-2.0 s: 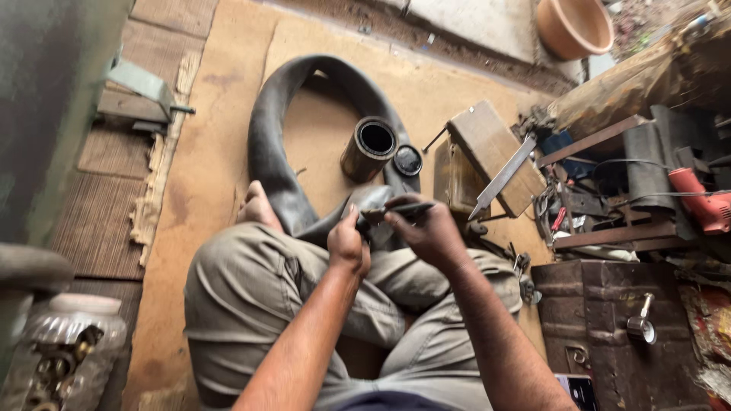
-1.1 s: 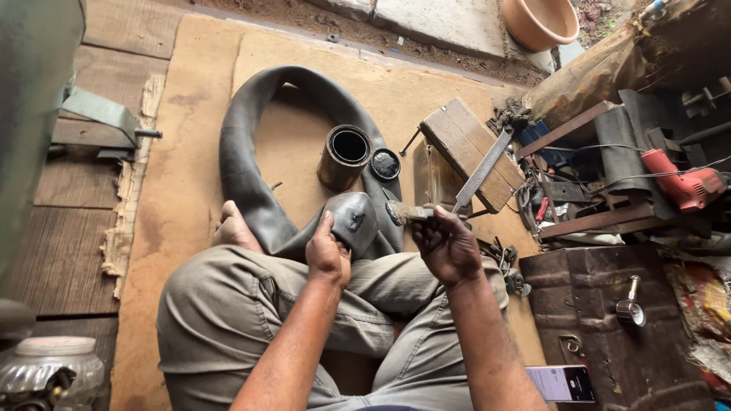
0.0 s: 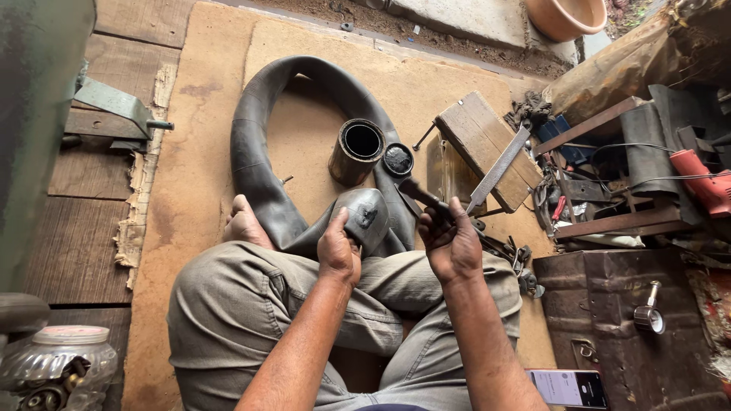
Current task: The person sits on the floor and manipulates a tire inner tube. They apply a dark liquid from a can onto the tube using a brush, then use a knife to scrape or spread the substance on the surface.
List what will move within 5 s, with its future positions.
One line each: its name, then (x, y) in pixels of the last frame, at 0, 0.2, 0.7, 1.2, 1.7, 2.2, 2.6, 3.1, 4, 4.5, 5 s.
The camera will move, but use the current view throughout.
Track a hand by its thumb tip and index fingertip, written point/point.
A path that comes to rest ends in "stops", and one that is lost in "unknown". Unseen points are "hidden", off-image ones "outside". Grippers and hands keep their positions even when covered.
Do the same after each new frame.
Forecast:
black rubber inner tube: (262, 193) (260, 192) (259, 195) (260, 193) (258, 195) (258, 192) (259, 196) (252, 188) (273, 185) (270, 171) (267, 163)
small paintbrush: (434, 202) (418, 222) (406, 226) (413, 216) (399, 208) (394, 214) (408, 215) (415, 206) (432, 222) (422, 212) (422, 207)
right hand: (457, 201)/(442, 206) (426, 219)/(420, 213) (399, 225)/(400, 219) (399, 213)/(403, 211) (383, 208)/(388, 202) (382, 212)/(388, 205) (388, 212)/(394, 209) (408, 204)/(407, 198) (435, 223)/(428, 213) (418, 210)/(415, 203) (418, 204)/(415, 200)

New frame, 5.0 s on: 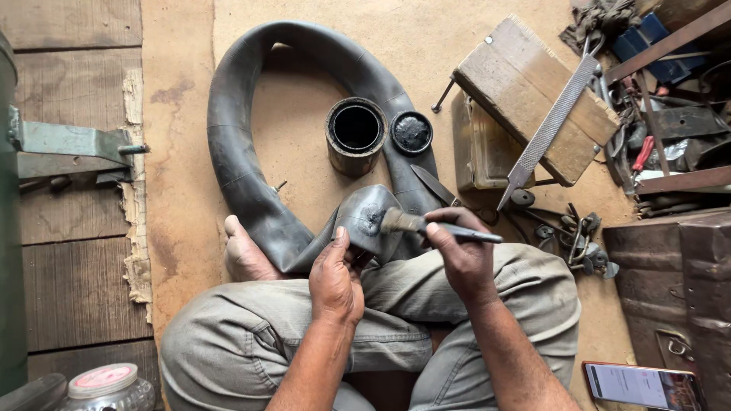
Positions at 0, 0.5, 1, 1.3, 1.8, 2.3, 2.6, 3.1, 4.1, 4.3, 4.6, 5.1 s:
black rubber inner tube: (244, 196) (247, 200) (248, 204) (259, 191) (262, 200) (252, 208) (245, 216) (249, 221) (255, 214) (249, 214) (242, 207) (250, 202)
small paintbrush: (439, 228) (455, 206) (440, 206) (524, 205) (660, 208) (479, 214) (427, 231) (406, 247) (458, 153) (413, 121) (382, 113) (379, 124)
left hand: (336, 230)/(353, 227) (332, 228)/(348, 222) (335, 228)/(349, 225) (340, 228)/(352, 223) (350, 231)/(363, 225) (350, 234)/(364, 224) (350, 237)/(368, 226) (358, 236)/(378, 230) (360, 230)/(381, 236) (356, 235)/(377, 234) (345, 234)/(370, 226) (350, 230)/(373, 226)
right hand: (433, 227)/(429, 219) (462, 207)/(457, 195) (471, 211)/(457, 204) (554, 216)/(539, 200) (720, 239)/(699, 223) (488, 211)/(471, 205) (418, 235)/(415, 223) (395, 251)/(394, 241) (461, 152)/(459, 138) (415, 118)/(413, 109) (381, 112)/(389, 110) (363, 133)/(373, 129)

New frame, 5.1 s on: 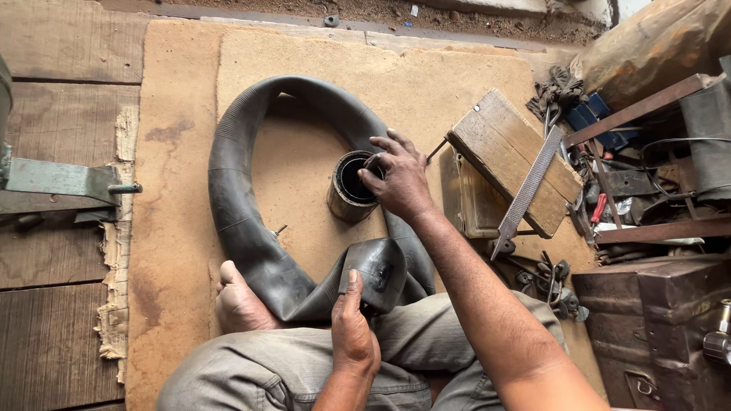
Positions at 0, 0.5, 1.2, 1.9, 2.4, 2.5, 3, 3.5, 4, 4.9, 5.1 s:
black rubber inner tube: (242, 240) (242, 244) (250, 254) (250, 252) (248, 245) (251, 251) stops
small paintbrush: (376, 168) (433, 142) (459, 141) (459, 151) (462, 245) (459, 264) (443, 275) (440, 275) (439, 280) (449, 263) (449, 261)
left hand: (348, 273)/(367, 267) (346, 271)/(364, 264) (355, 270)/(374, 270) (356, 267)/(377, 270) (359, 260)/(372, 278) (358, 261)/(373, 275) (359, 263)/(376, 280) (360, 264)/(380, 273) (361, 264)/(374, 280) (356, 267)/(377, 267) (356, 267)/(374, 272)
right hand: (360, 175)/(370, 172) (448, 128)/(447, 132) (502, 134)/(488, 138) (494, 154)/(480, 145) (486, 240)/(478, 230) (476, 258)/(468, 248) (456, 272)/(452, 258) (452, 269)/(448, 257) (452, 275)/(448, 264) (465, 257)/(461, 250) (466, 256)/(464, 249)

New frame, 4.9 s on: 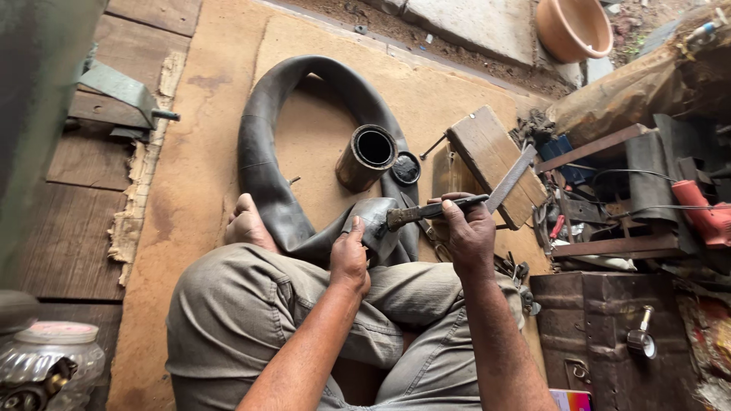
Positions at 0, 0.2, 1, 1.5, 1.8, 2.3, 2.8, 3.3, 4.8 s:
small paintbrush: (435, 209) (435, 209) (422, 222) (416, 223) (416, 221) (429, 207) (412, 220) (415, 213) (411, 219)
right hand: (448, 204)/(445, 200) (449, 205)/(447, 201) (424, 230)/(432, 217) (412, 228)/(421, 217) (412, 224)/(421, 212) (424, 213)/(434, 199) (406, 226)/(412, 213) (411, 218)/(421, 205) (404, 224)/(411, 212)

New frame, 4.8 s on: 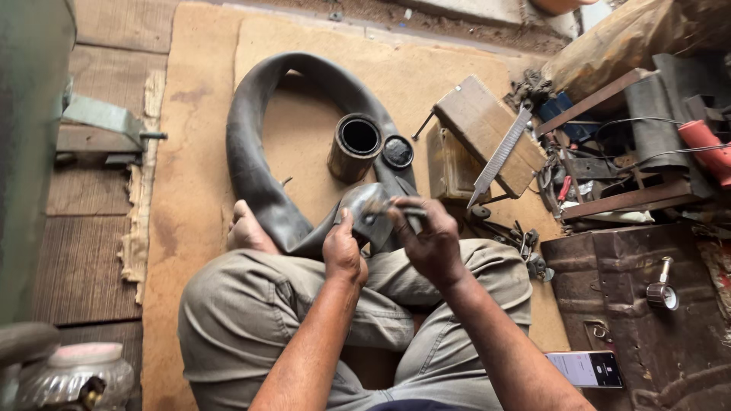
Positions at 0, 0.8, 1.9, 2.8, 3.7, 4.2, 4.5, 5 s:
black rubber inner tube: (256, 194) (268, 186) (286, 155) stops
small paintbrush: (396, 209) (455, 206) (520, 152) (521, 150) (501, 162) (496, 163) (493, 162) (505, 157)
round metal can lid: (396, 151) (396, 151) (396, 151) (410, 119) hidden hidden hidden (384, 130)
left hand: (342, 208)/(362, 207) (340, 214)/(357, 214) (439, 195)/(428, 168) (428, 133)/(404, 99) (376, 153)/(359, 98) (383, 154)/(363, 102) (375, 149)/(359, 93) (395, 12)/outside
right hand: (391, 214)/(396, 201) (470, 202)/(451, 201) (542, 157)/(521, 147) (548, 154)/(527, 145) (525, 162)/(504, 155) (521, 161)/(497, 156) (518, 160)/(495, 154) (531, 160)/(511, 155)

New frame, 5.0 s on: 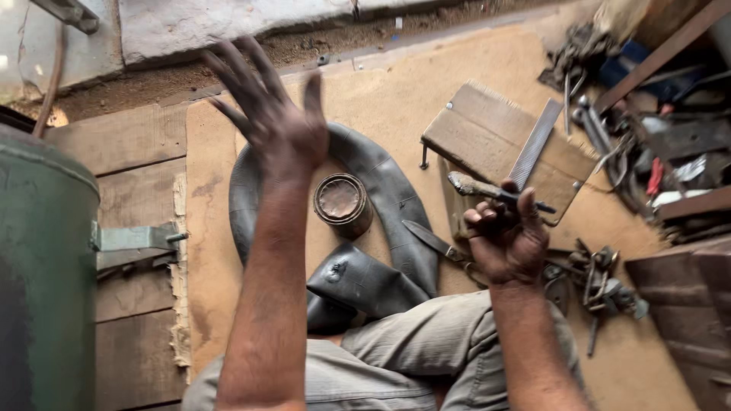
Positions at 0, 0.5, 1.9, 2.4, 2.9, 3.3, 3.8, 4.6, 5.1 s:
black rubber inner tube: (243, 223) (243, 223) (243, 223) (243, 223) (243, 223) (243, 223) (243, 223) (243, 223) (250, 287)
small paintbrush: (498, 194) (480, 198) (247, 241) (241, 247) (262, 249) (277, 245) (341, 303) (410, 274) (414, 262)
metal can of adhesive: (344, 205) (344, 205) (331, 210) (621, 164) (634, 221) (628, 250) (641, 255) stops
round metal can lid: (339, 198) (339, 198) (327, 199) (672, 143) (665, 196) (662, 219) (668, 241) stops
left hand: (312, 78)/(243, 50) (355, 149)/(319, 130) (253, 242)/(259, 239) (249, 248)/(257, 243) (266, 247)/(278, 245) (285, 247)/(292, 253) (342, 315)/(341, 315) (307, 268)/(303, 274) (308, 261)/(327, 273)
right hand: (534, 194)/(507, 188) (509, 194)/(487, 185) (325, 225)/(346, 158) (569, 160)/outside (622, 197)/(714, 167) (629, 195)/(695, 181) (343, 329)/(321, 298) (392, 275)/(383, 256) (413, 260)/(396, 246)

